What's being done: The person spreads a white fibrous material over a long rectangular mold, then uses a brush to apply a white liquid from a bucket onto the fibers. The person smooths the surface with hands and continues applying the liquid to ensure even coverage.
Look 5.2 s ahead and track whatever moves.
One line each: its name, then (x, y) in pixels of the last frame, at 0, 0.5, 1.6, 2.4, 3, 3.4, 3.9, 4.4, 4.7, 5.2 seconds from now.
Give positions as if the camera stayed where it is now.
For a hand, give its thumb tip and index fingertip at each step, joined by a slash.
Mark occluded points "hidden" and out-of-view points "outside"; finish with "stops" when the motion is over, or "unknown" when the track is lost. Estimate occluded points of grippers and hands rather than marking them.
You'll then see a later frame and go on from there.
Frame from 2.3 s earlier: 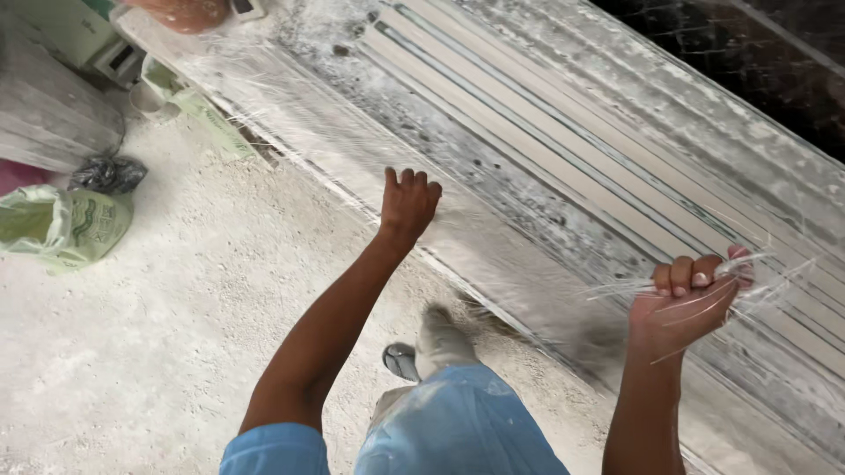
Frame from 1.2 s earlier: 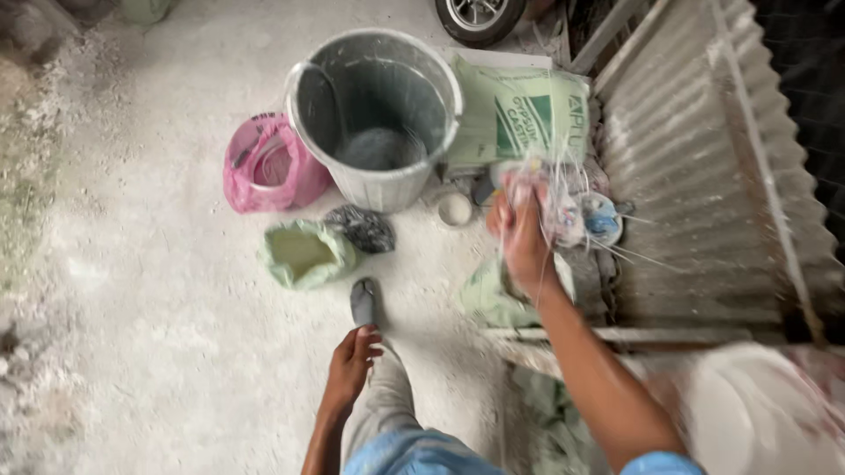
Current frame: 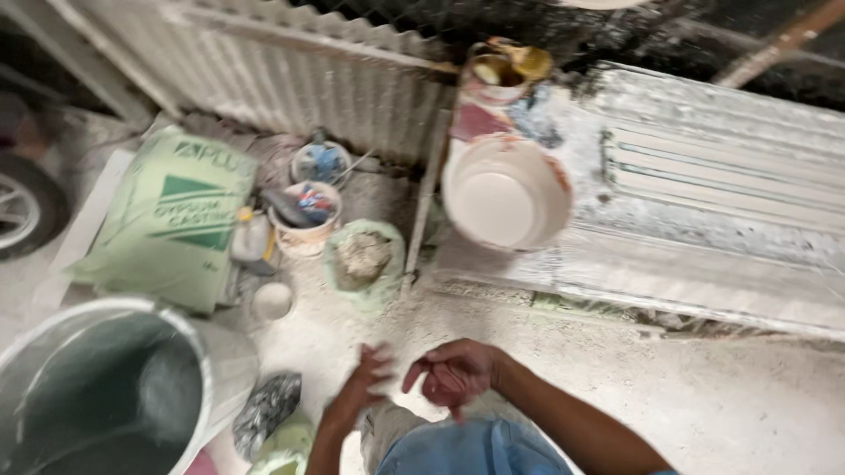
small rectangular plastic scoop: (647, 322) (647, 322) (668, 214) (503, 257) (517, 250) (574, 217) (602, 258) (577, 282) (591, 290) (661, 307)
left hand: (361, 349)/(383, 350) (588, 271)/(569, 262) (636, 228)/(614, 213) (497, 283)/(492, 255) (500, 266)/(488, 250) (550, 235)/(528, 214) (572, 268)/(557, 248) (549, 284)/(543, 267) (561, 285)/(558, 270) (629, 297)/(628, 283)
right hand: (423, 356)/(405, 392) (669, 377)/(668, 376) (743, 306)/(726, 299) (708, 319)/(690, 314) (742, 333)/(723, 326) (753, 349)/(735, 340) (794, 408)/(775, 396) (825, 453)/(804, 438) (832, 472)/(811, 458) outside

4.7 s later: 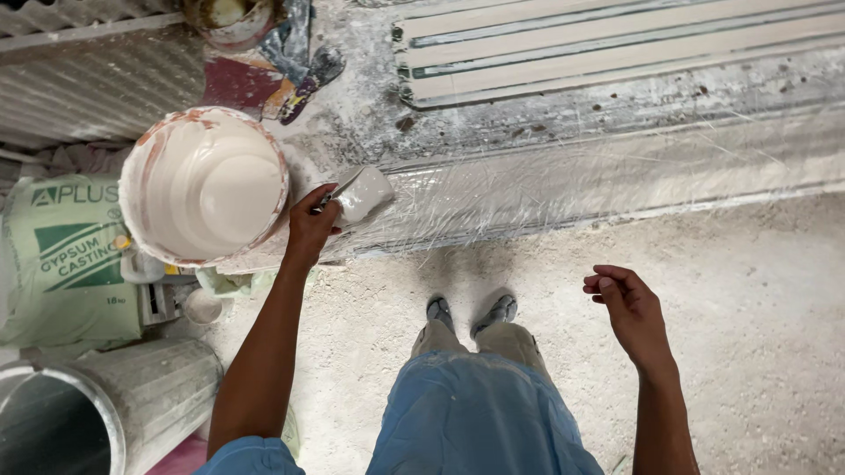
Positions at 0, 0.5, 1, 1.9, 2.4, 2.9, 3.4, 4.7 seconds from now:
small rectangular plastic scoop: (362, 195) (426, 183) (573, 144) outside outside outside outside outside
left hand: (337, 202)/(337, 185) (400, 185)/(402, 168) (554, 145)/(553, 130) outside outside outside outside outside
right hand: (603, 279)/(595, 270) (636, 306)/(628, 293) (790, 304)/(779, 290) outside outside outside outside outside

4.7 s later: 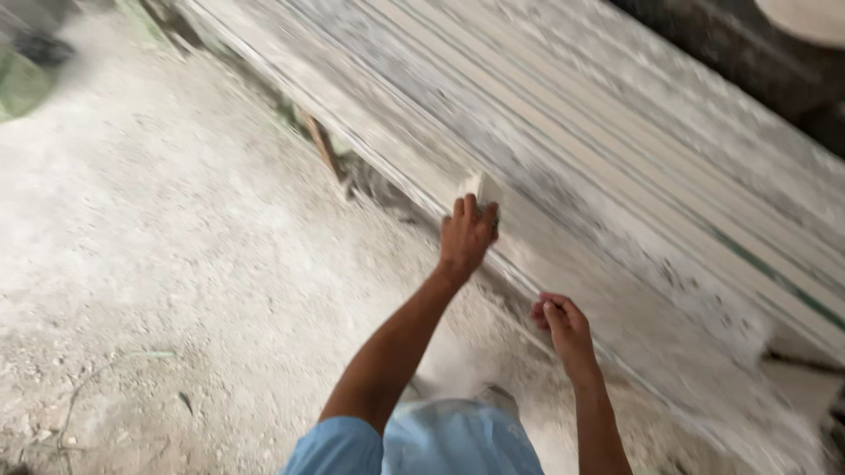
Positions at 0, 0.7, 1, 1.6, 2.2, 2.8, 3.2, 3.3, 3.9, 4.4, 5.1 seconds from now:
small rectangular plastic scoop: (479, 193) (325, 81) (247, 33) outside outside outside outside outside outside outside outside
left hand: (497, 227)/(497, 209) (314, 89)/(307, 82) (230, 46)/(237, 49) outside outside outside outside outside outside outside outside
right hand: (551, 306)/(542, 299) (379, 137)/(374, 139) (317, 66)/(314, 69) outside outside outside outside outside outside outside (217, 61)/(225, 61)

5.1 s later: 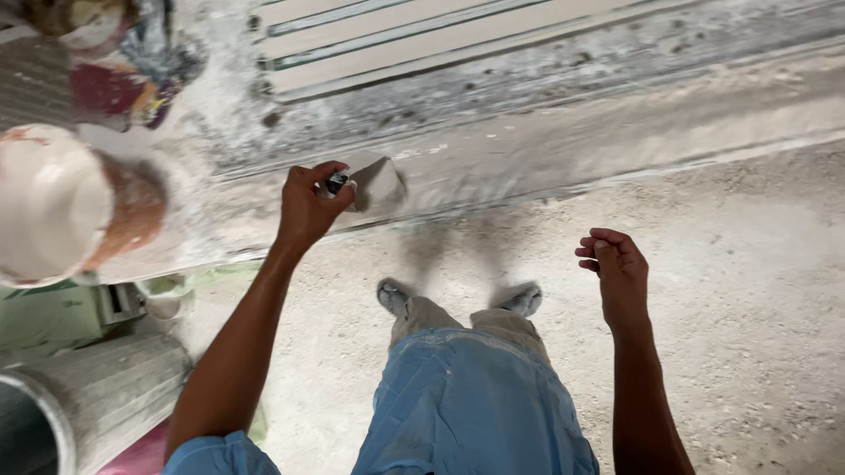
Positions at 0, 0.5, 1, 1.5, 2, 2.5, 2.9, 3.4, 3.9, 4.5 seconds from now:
small rectangular plastic scoop: (374, 185) (602, 146) outside outside outside outside outside outside outside outside
left hand: (353, 187)/(343, 169) (567, 151)/(557, 128) (807, 96)/(813, 65) outside outside outside outside outside outside outside
right hand: (602, 243)/(593, 234) (746, 244)/(735, 235) outside outside outside outside outside outside outside outside

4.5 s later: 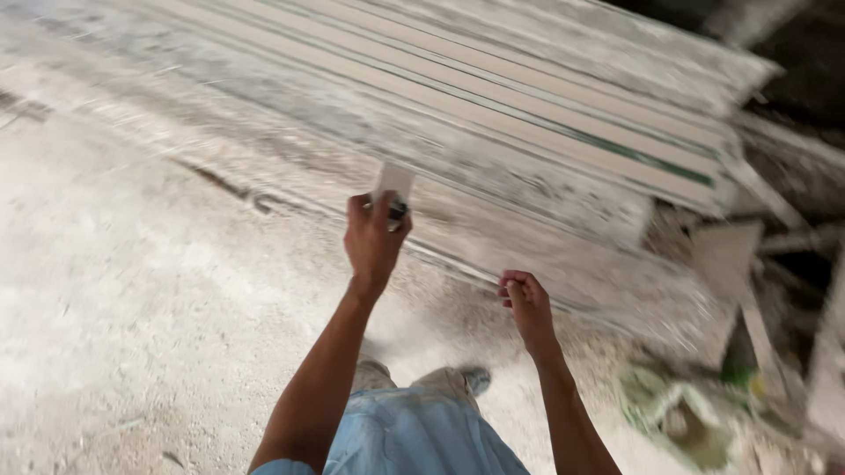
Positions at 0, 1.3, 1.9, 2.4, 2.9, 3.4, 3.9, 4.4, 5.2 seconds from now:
small rectangular plastic scoop: (393, 189) outside outside outside outside outside hidden hidden hidden
left hand: (407, 215)/(394, 191) outside outside outside outside outside outside outside (291, 322)/(260, 307)
right hand: (513, 284)/(506, 277) (156, 56)/(151, 58) outside outside outside outside outside (111, 124)/(102, 104) (412, 215)/(392, 190)

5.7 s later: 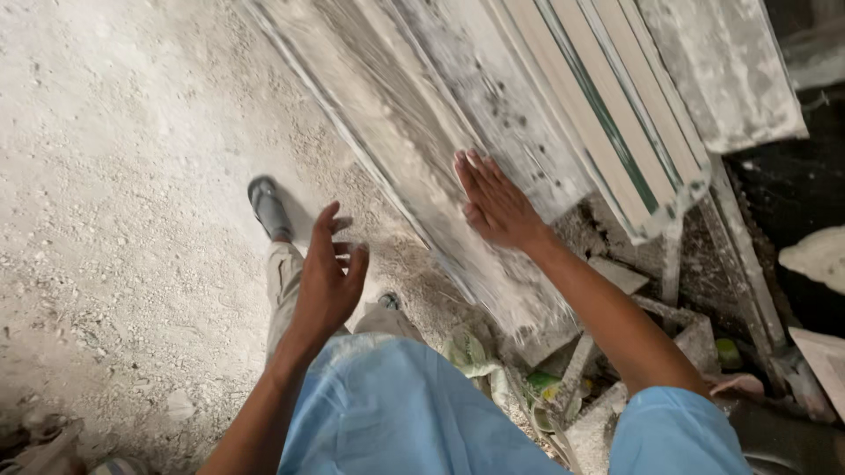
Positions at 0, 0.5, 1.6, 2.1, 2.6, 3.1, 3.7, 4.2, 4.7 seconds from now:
left hand: (360, 247)/(332, 206) (462, 340)/(437, 296) (471, 358)/(442, 315) (463, 361)/(431, 320) (465, 339)/(439, 300) (445, 342)/(417, 304) (399, 284)/(368, 242) (264, 133)/(229, 80) outside
right hand: (466, 205)/(461, 161) (540, 301)/(541, 257) (517, 286)/(536, 245) (451, 215)/(467, 172) (472, 257)/(493, 216) (459, 230)/(481, 186) (401, 145)/(422, 89) (358, 61)/(371, 2) outside

